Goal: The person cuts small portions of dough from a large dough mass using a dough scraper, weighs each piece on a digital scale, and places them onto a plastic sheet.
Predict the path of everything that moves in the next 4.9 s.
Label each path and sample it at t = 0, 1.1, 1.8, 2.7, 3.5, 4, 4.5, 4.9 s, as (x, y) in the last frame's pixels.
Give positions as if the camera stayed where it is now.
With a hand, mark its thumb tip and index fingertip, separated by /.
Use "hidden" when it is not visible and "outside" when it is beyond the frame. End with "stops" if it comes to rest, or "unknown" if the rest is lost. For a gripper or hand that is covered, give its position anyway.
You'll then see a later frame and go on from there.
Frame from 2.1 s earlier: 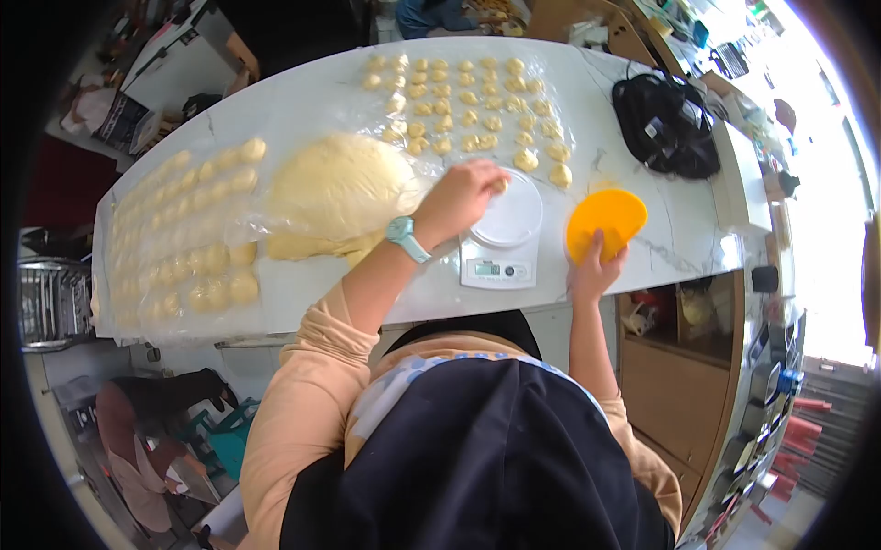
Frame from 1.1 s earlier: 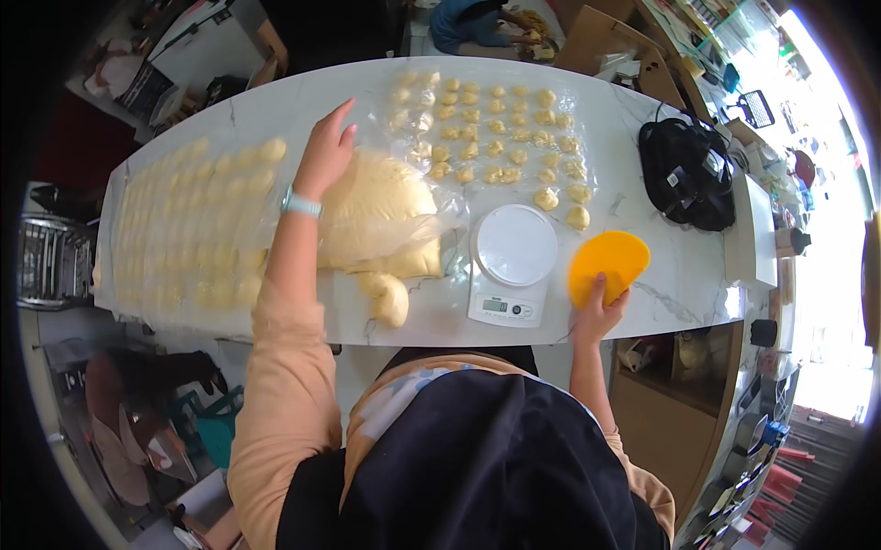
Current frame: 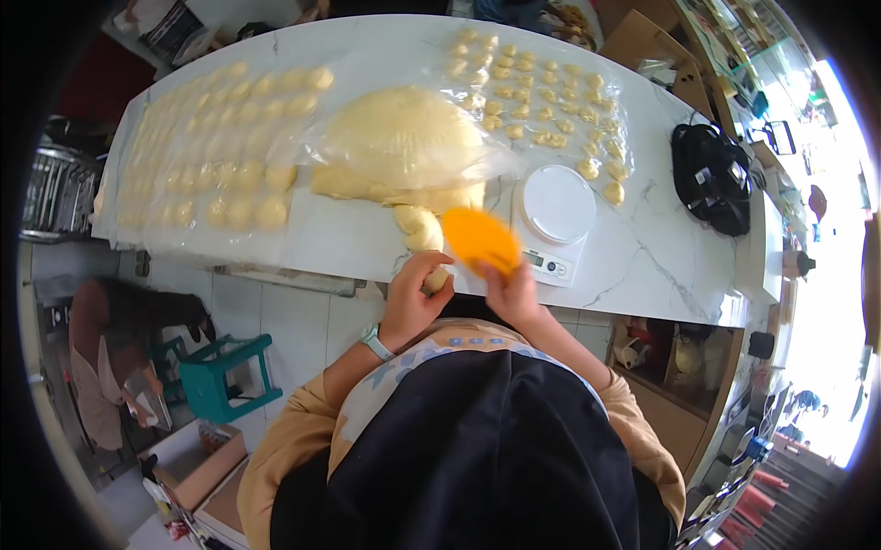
yellow dough scraper: (480, 241) (672, 270) (660, 246) (686, 258) (416, 215) (435, 242) (649, 250) (650, 262)
short dough strip: (418, 227) (436, 229) (434, 226) (434, 226) (423, 235) (415, 222) (415, 222) (438, 237)
small dough piece: (436, 279) (445, 86) stops
small dough piece: hidden hidden hidden hidden (428, 248) (443, 279) (558, 198) (558, 203)
left hand: (455, 275)/(450, 263) (440, 258)/(431, 242) (529, 239)/(527, 227) (455, 91)/(456, 81) (431, 260)/(414, 239) (452, 288)/(444, 268) (538, 178)/(533, 177) (467, 253)/(460, 229)
right hand: (487, 266)/(488, 254) (658, 282)/(670, 282) (648, 257)/(660, 258) (679, 268)/(687, 271) (447, 232)/(441, 208) (455, 270)/(459, 249) (640, 263)/(656, 260) (650, 267)/(659, 267)

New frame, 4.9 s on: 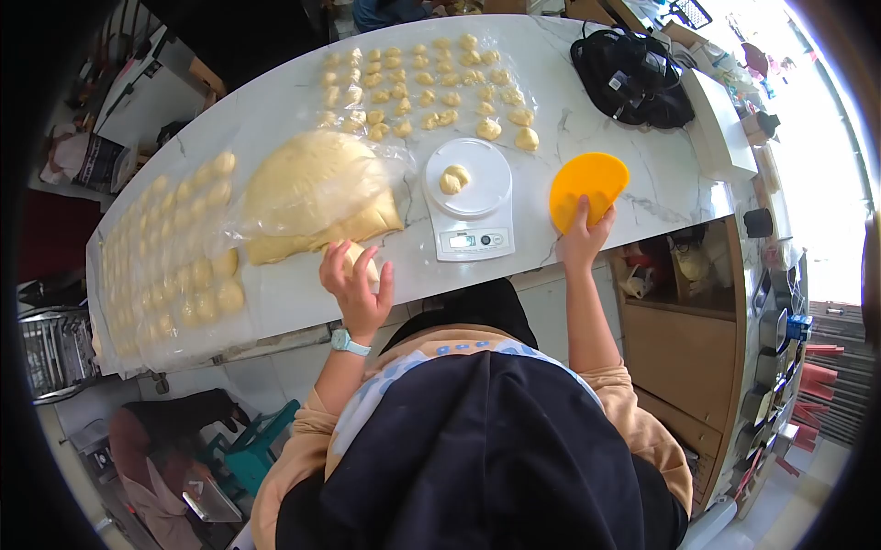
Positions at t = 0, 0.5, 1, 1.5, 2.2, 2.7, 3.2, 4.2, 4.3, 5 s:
yellow dough scraper: (588, 191) (583, 188) (573, 192) (396, 244) (581, 188) (585, 190) (582, 188) (394, 237) (405, 244) (585, 192)
short dough strip: (361, 261) (343, 254) stops
small dough piece: (454, 179) (453, 180) (431, 218) (398, 277) (445, 178) (445, 178) (451, 175) (399, 273) (385, 259) (447, 188)
left hand: (389, 265)/(371, 247) (442, 206)/(450, 159) (432, 231)/(438, 207) (400, 284)/(396, 263) (411, 271)/(409, 265) (374, 290)/(356, 284) (459, 186)/(459, 155) (407, 273)/(398, 262) (398, 257)/(387, 250) (412, 267)/(409, 259)
right hand: (588, 197)/(601, 192) (581, 195)/(594, 192) (568, 204)/(579, 194) (420, 273)/(416, 249) (580, 201)/(597, 192) (583, 199)/(597, 193) (580, 198)/(594, 193) (418, 265)/(414, 241) (427, 273)/(426, 248) (584, 200)/(599, 194)

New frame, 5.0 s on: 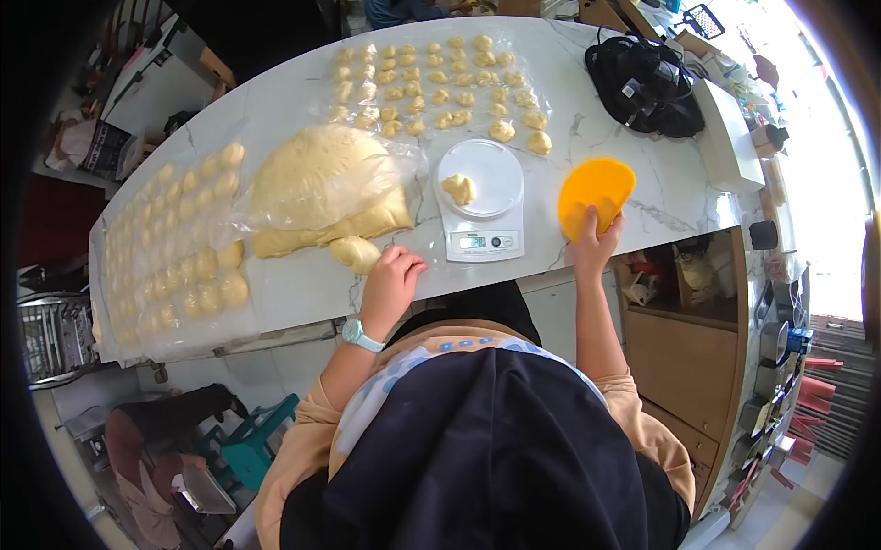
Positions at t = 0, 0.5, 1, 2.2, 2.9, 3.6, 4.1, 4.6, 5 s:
yellow dough scraper: (596, 198) (593, 197) (593, 197) (592, 195) (592, 193) (593, 197) (588, 195) (334, 239) (315, 275)
short dough strip: (354, 253) (354, 253) (354, 253) (354, 253) (354, 253) (354, 253) (354, 253) (355, 268) (327, 255)
small dough piece: (458, 188) (458, 188) (468, 178) (318, 60) (316, 64) stops
left hand: (421, 267)/(419, 258) (368, 275)/(364, 269) (468, 188)/(477, 172) (322, 68)/(307, 81) (333, 69)/(325, 68) (315, 59)/(307, 60) (268, 86)/(263, 85) (370, 272)/(344, 268) (364, 287)/(347, 278)
right hand: (595, 206)/(610, 201) (590, 207)/(605, 202) (590, 210)/(605, 204) (590, 207)/(601, 204) (590, 205)/(601, 202) (590, 209)/(600, 206) (593, 208)/(603, 201) (368, 239)/(359, 219) (353, 274)/(332, 266)

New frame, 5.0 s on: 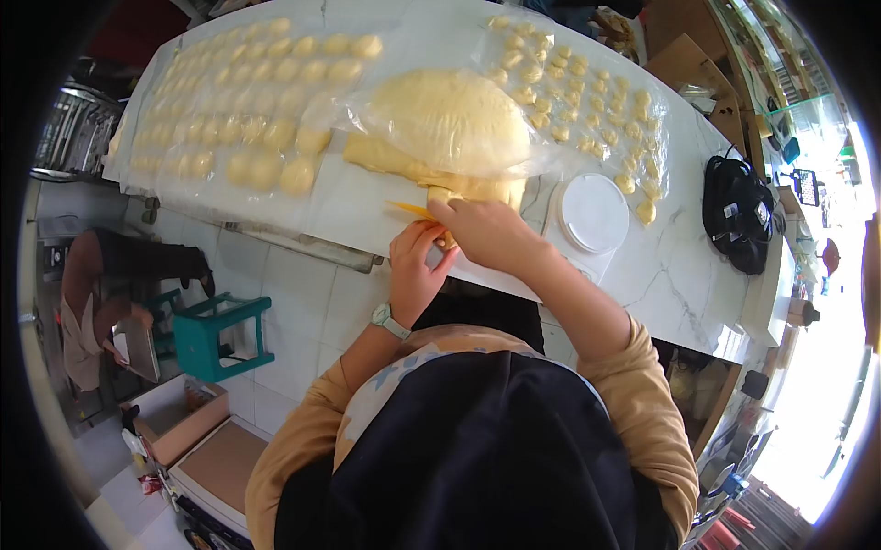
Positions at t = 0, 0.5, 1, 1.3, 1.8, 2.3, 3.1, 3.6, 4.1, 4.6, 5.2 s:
yellow dough scraper: (417, 212) (674, 258) (678, 296) (677, 284) (696, 276) (708, 289) (723, 270) (718, 240) (481, 200) (654, 264) (700, 317)
short dough strip: (440, 201) (465, 215) (454, 211) (447, 243) (500, 238) (500, 238) (500, 238) (500, 238) (482, 240) (494, 235) (508, 230)
small dough piece: (446, 239) (586, 215) (612, 213) (612, 213) (612, 213) (620, 204) (535, 78) (491, 33) stops
small dough piece: hidden hidden hidden hidden hidden hidden hidden hidden (480, 248) (578, 213) (601, 213)
left hand: (451, 249)/(443, 232) (573, 221)/(579, 206) (470, 219)/(450, 195) (438, 255)/(453, 229) (499, 267)/(496, 236) (622, 208)/(621, 200) (491, 34)/(500, 28) (489, 53)/(490, 45) (490, 255)/(485, 233) (564, 191)/(577, 199) (505, 253)/(489, 237)
right hand: (456, 234)/(440, 214) (659, 276)/(675, 274) (668, 311)/(678, 309) (666, 299)/(678, 295) (684, 292)/(696, 290) (698, 304)/(707, 302) (720, 279)/(724, 283) (711, 251)/(724, 251) (502, 238)/(507, 217) (635, 280)/(654, 279) (691, 326)/(700, 329)

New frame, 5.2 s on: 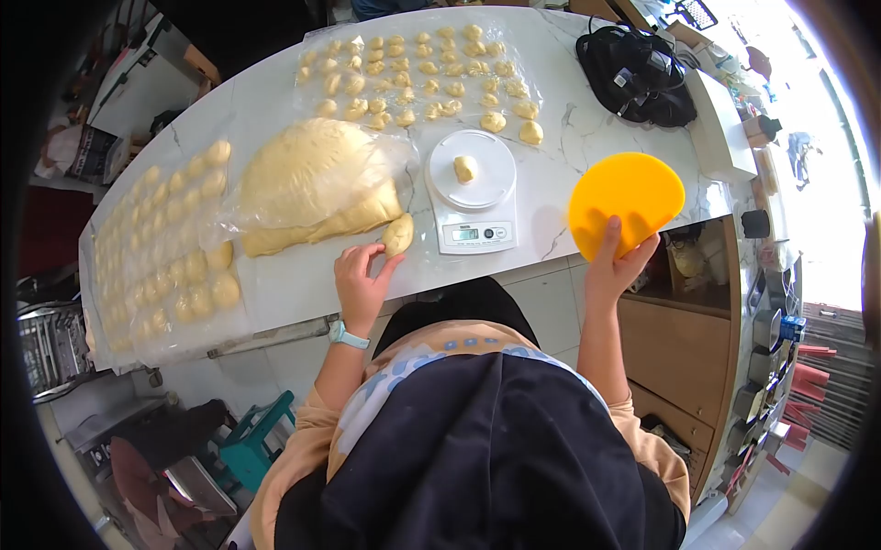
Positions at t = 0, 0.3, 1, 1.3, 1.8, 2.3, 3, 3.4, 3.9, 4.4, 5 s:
yellow dough scraper: (625, 203) (626, 168) (360, 243) (532, 154) (603, 168) (584, 171) (588, 169) (589, 162) (592, 168) (356, 219) (525, 138)
small dough piece: (465, 169) (465, 169) (465, 169) (465, 169) (465, 169) (465, 169) (464, 151) (374, 111) (306, 89) stops
left hand: (403, 258)/(381, 253) (394, 264)/(382, 260) (392, 272)/(384, 269) (431, 218)/(426, 208) (430, 215)/(423, 194) (423, 244)/(413, 232) (464, 163)/(470, 137) (292, 96)/(294, 91) (269, 105)/(269, 87) (400, 255)/(385, 236) (423, 182)/(434, 165)
right hand: (617, 220)/(635, 216) (618, 184)/(635, 179) (398, 263)/(389, 242) (532, 179)/(544, 163) (605, 181)/(617, 173) (586, 180)/(596, 174) (588, 177)/(599, 172) (588, 173)/(601, 169) (594, 176)/(604, 171) (393, 223)/(385, 207) (525, 163)/(537, 148)

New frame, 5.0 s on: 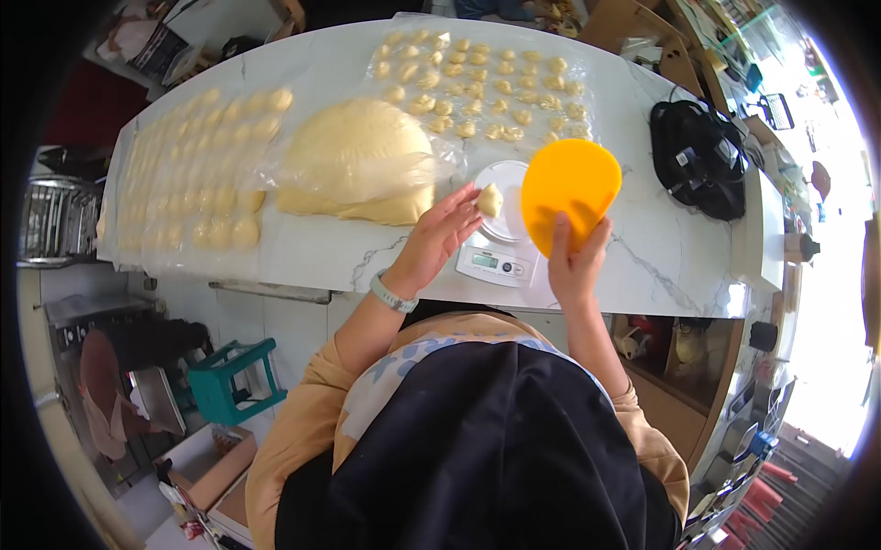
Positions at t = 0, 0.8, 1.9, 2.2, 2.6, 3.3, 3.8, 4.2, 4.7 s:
yellow dough scraper: (570, 195) (641, 233) (628, 226) (457, 214) (394, 231) (636, 255) (629, 239) (620, 222) (642, 251)
small dough piece: (489, 201) (364, 87) stops
small dough piece: hidden hidden hidden hidden (403, 263) (499, 196) (499, 196) (499, 196) (355, 55)
left hand: (461, 204)/(477, 189) (436, 262)/(432, 237) (346, 76)/(339, 62) (411, 244)/(401, 225) (405, 269)/(398, 253) (430, 246)/(422, 234) (432, 261)/(427, 244) (479, 237)/(478, 211) (365, 63)/(359, 45)
right hand: (562, 219)/(578, 208) (635, 247)/(647, 243) (622, 239)/(641, 236) (478, 233)/(484, 208) (419, 259)/(416, 240) (628, 270)/(641, 263) (623, 255)/(638, 249) (614, 238)/(630, 231) (638, 266)/(652, 262)

